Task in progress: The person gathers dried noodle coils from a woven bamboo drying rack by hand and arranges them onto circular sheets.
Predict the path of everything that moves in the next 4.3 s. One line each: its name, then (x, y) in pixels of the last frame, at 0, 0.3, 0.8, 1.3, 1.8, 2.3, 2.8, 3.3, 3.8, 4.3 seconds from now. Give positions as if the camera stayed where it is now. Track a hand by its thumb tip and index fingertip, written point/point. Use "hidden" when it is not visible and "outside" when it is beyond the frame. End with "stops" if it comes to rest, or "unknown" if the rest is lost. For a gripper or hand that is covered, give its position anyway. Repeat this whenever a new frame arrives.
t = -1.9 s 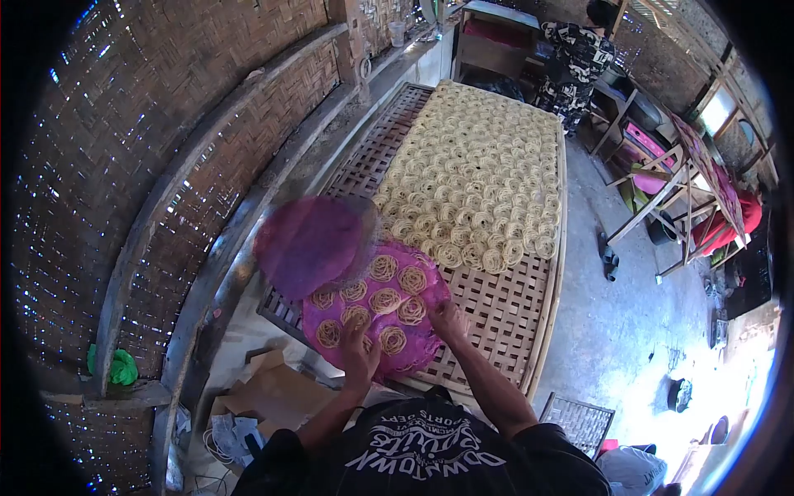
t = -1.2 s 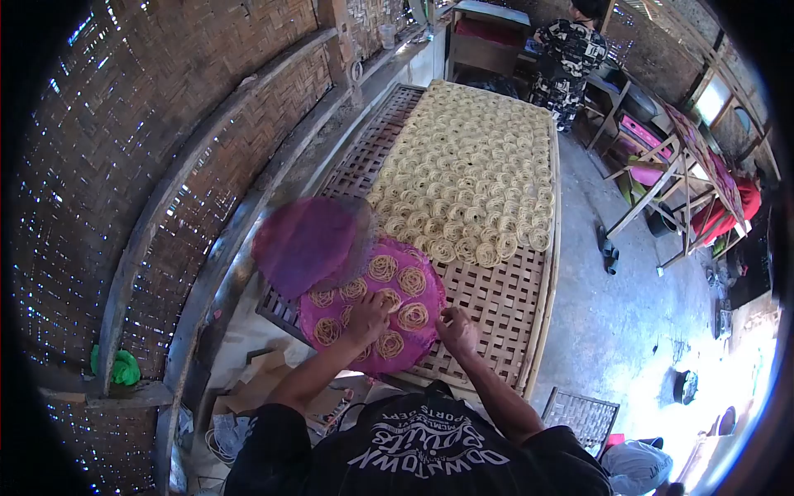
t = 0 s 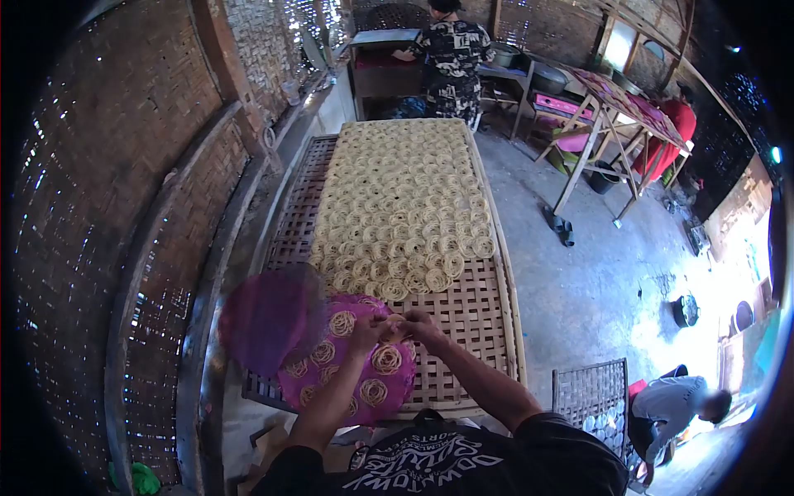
dried noodle coil: (392, 329) (436, 309) (470, 267) stops
dried noodle coil: (372, 326) (372, 326) (372, 326) (372, 326) (375, 327) (437, 326) (490, 260) stops
dried noodle coil: (341, 324) (341, 324) (341, 324) (341, 324) (341, 324) (341, 324) (342, 322) (324, 315) (329, 297) (439, 302)
left hand: (389, 321)/(390, 322) (431, 299)/(430, 302) (463, 257)/(459, 258) (444, 259)/(436, 254) (369, 328)/(363, 327) (436, 330)/(435, 316) (353, 325)/(345, 316) (332, 314)/(328, 317) (319, 281)/(324, 284) (433, 298)/(431, 292)
right hand: (399, 324)/(396, 321) (443, 303)/(442, 305) (477, 260)/(475, 262) (479, 261)/(483, 253) (423, 314)/(427, 306) (436, 305)/(433, 311) (486, 262)/(487, 257) (492, 262)/(493, 250) (413, 300)/(413, 289) (446, 295)/(447, 295)

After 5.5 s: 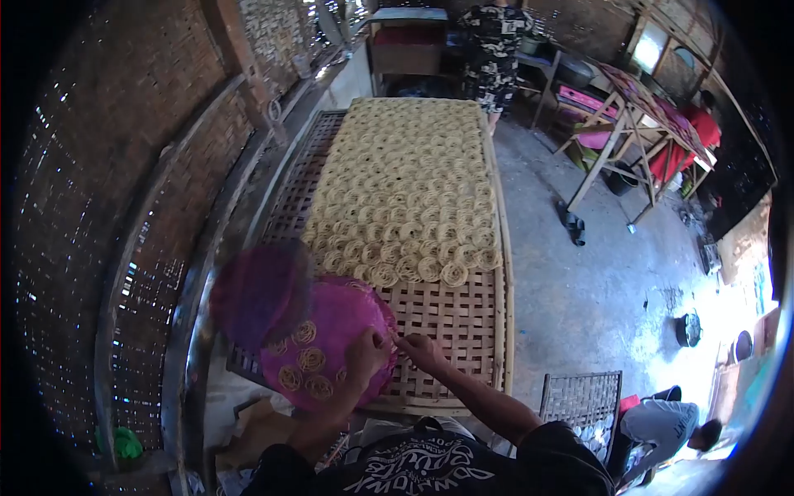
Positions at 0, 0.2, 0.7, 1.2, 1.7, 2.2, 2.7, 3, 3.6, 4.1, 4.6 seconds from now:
dried noodle coil: (378, 342) (424, 340) (469, 287) (474, 273) (475, 275) (475, 275) (475, 275) (475, 275) (475, 275) hidden hidden
dried noodle coil: (342, 378) (342, 378) (342, 378) (343, 379) (344, 379) (378, 382) (495, 285) (497, 275) (490, 276) stops
left hand: (388, 346)/(378, 341) (435, 350)/(428, 335) (458, 286)/(457, 284) (449, 281)/(443, 273) (356, 387)/(353, 377) (386, 385)/(378, 379) (441, 372)/(438, 349) (417, 374)/(411, 355) (310, 362)/(290, 354) (286, 325)/(277, 312) (264, 353)/(244, 351)
right hand: (398, 339)/(400, 347) (425, 321)/(419, 330) (471, 285)/(468, 281) (479, 275)/(489, 262) (443, 329)/(448, 320) (409, 377)/(411, 382) (487, 284)/(487, 281) (493, 273)/(497, 265) (430, 317)/(435, 309) (397, 348)/(403, 339) (372, 330)/(383, 311)

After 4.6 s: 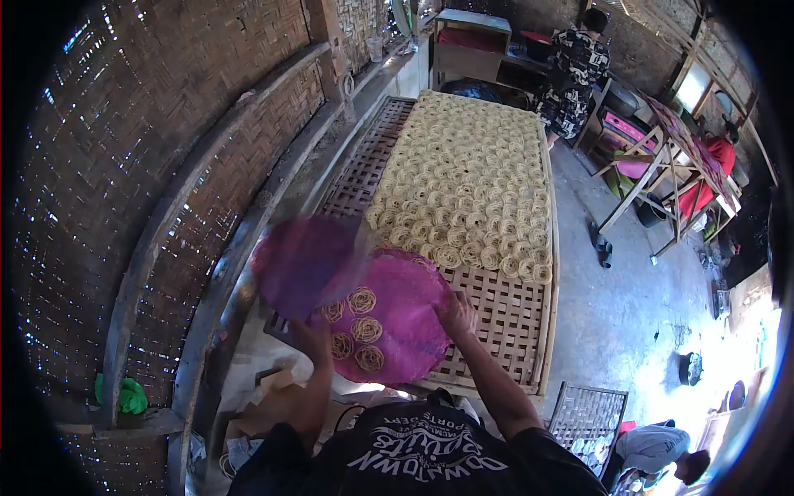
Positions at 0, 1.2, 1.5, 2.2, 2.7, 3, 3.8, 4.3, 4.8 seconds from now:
pink circular mesh sheets: (382, 316) (379, 318) (378, 318) (380, 317) (381, 317) (378, 317) (382, 318) (382, 313) (477, 329)
left hand: (319, 317)/(297, 312) (318, 346)/(309, 338) (358, 318)/(346, 303) (329, 344)/(312, 342) (335, 347)/(327, 349) (339, 345)/(330, 340) (345, 347)/(332, 341) (345, 335)/(335, 327) (445, 355)/(426, 346)
right hand: (436, 306)/(449, 289) (442, 313)/(449, 302) (427, 307)/(438, 292) (433, 300)/(444, 293) (430, 306)/(443, 300) (428, 302)/(441, 293) (434, 310)/(435, 308) (435, 292)/(437, 295) (525, 288)/(522, 293)

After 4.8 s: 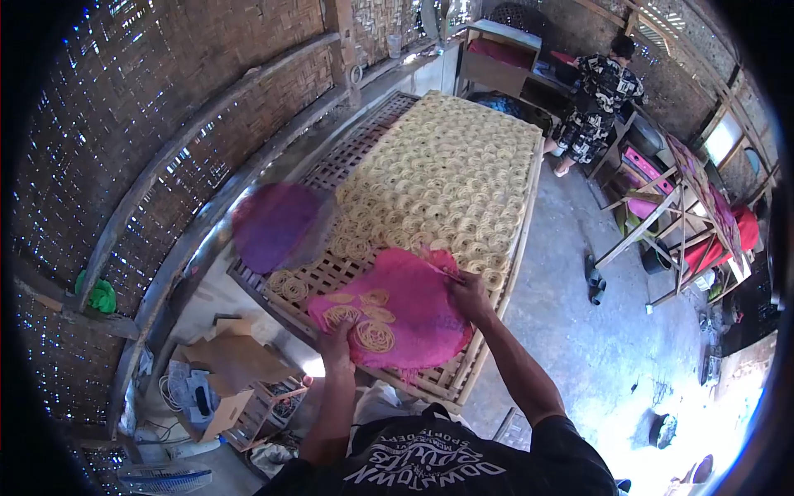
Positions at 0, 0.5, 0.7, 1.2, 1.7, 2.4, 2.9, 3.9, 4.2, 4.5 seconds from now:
pink circular mesh sheets: (397, 310) (452, 215) (464, 187) (470, 205) stops
purple and grey circular mesh sheets: (283, 227) (283, 227) (283, 227) (283, 227) (283, 227) (283, 227) (277, 226) (430, 116) (491, 150) (492, 147)
dried noodle coil: (341, 298) (341, 298) (341, 298) (341, 298) (341, 298) (341, 298) (341, 298) (341, 298) (341, 298) (438, 196)
dried noodle coil: hidden hidden (393, 280) (393, 280) (389, 279) (315, 277) (306, 275) stops
left hand: (348, 320)/(337, 307) (411, 213)/(401, 206) (445, 190)/(438, 189) (440, 259)/(430, 259) (392, 276)/(387, 280) (304, 278)/(301, 279) (300, 280)/(292, 279) (371, 302)/(366, 301) (435, 230)/(427, 227) (448, 195)/(440, 192)
right hand: (447, 277)/(444, 282) (500, 188)/(496, 188) (507, 163)/(503, 163) (510, 184)/(510, 173) (443, 261)/(437, 251) (314, 270)/(313, 264) (291, 259)/(281, 241) (456, 114)/(460, 117) (529, 145)/(531, 146) (531, 138)/(534, 135)

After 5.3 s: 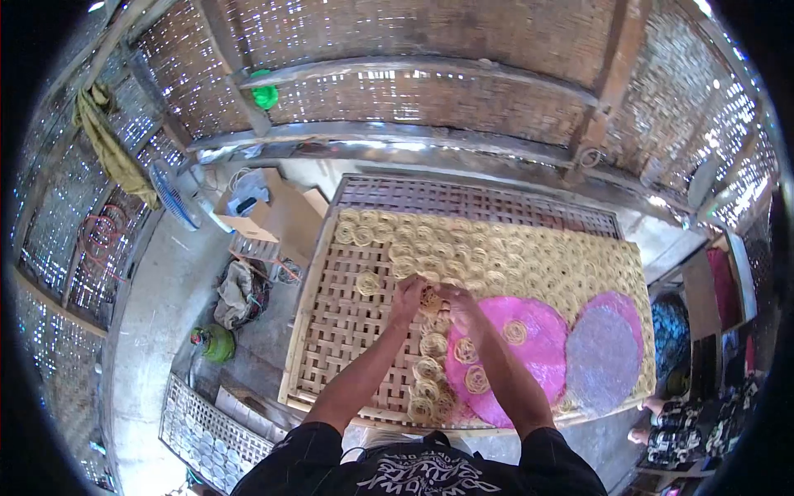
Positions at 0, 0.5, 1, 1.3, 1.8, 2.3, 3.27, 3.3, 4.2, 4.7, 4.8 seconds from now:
dried noodle coil: (514, 332) (514, 332) (514, 332) (514, 332) (514, 332) (513, 331) (415, 299) (411, 297) (428, 299) stops
dried noodle coil: (498, 357) (498, 357) (498, 357) (498, 357) (498, 357) (498, 357) (498, 357) (498, 357) (497, 355) (514, 351) (517, 344)
dried noodle coil: (429, 300) (383, 252) (380, 246) (380, 246) (380, 246) (380, 246) (380, 246) (380, 246) hidden hidden hidden
dried noodle coil: (367, 284) (367, 284) (367, 282) (371, 284) (380, 262) stops
left hand: (421, 281)/(426, 283) (377, 247)/(376, 246) (358, 273)/(358, 261) (364, 279)/(361, 269) (371, 257)/(368, 250) (438, 306)/(440, 298) (412, 289)/(410, 288) (408, 288)/(406, 288) (457, 334)/(457, 325) (475, 340)/(473, 321) (482, 339)/(478, 318)
right hand: (438, 290)/(434, 288) (388, 244)/(391, 241) (375, 272)/(379, 264) (375, 282)/(379, 273) (387, 261)/(392, 253) (500, 327)/(510, 328) (421, 290)/(419, 291) (419, 288)/(418, 288) (486, 358)/(495, 354) (523, 343)/(519, 346) (525, 334)/(521, 336)

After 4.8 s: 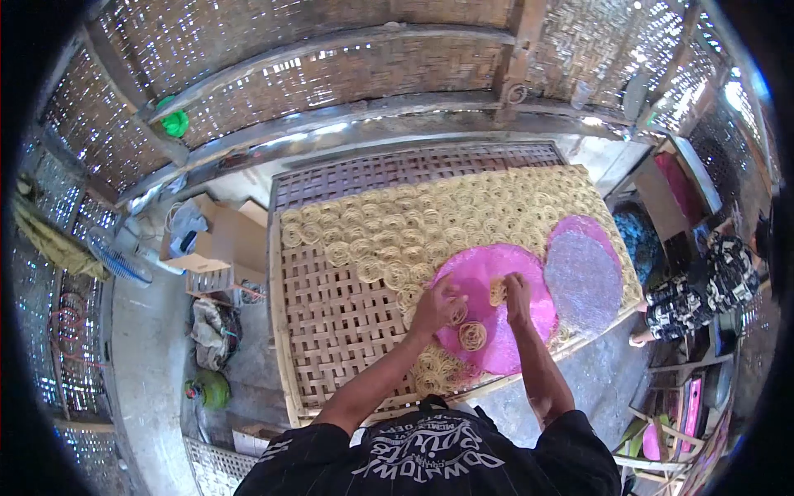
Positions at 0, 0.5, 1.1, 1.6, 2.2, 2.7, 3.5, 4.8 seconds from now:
dried noodle coil: (498, 291) (380, 291) (377, 294) (374, 287) (374, 287) (374, 287) (374, 287) hidden
dried noodle coil: (471, 336) (471, 336) (471, 336) (471, 336) (471, 336) (471, 336) (461, 325) (361, 295)
dried noodle coil: (455, 311) (455, 311) (452, 310) (450, 308) (422, 292) (345, 277) (345, 266) (345, 266)
left hand: (463, 298)/(451, 279) (379, 288)/(374, 291) (384, 300)/(373, 293) (419, 314)/(412, 302) (417, 290)/(417, 285) (341, 273)/(340, 273) (348, 279)/(338, 276) (351, 292)/(353, 292)
right hand: (503, 280)/(499, 283) (388, 281)/(388, 275) (423, 303)/(428, 296) (445, 320)/(449, 311) (436, 272)/(430, 274) (349, 267)/(353, 261) (445, 318)/(451, 314) (366, 285)/(363, 283)

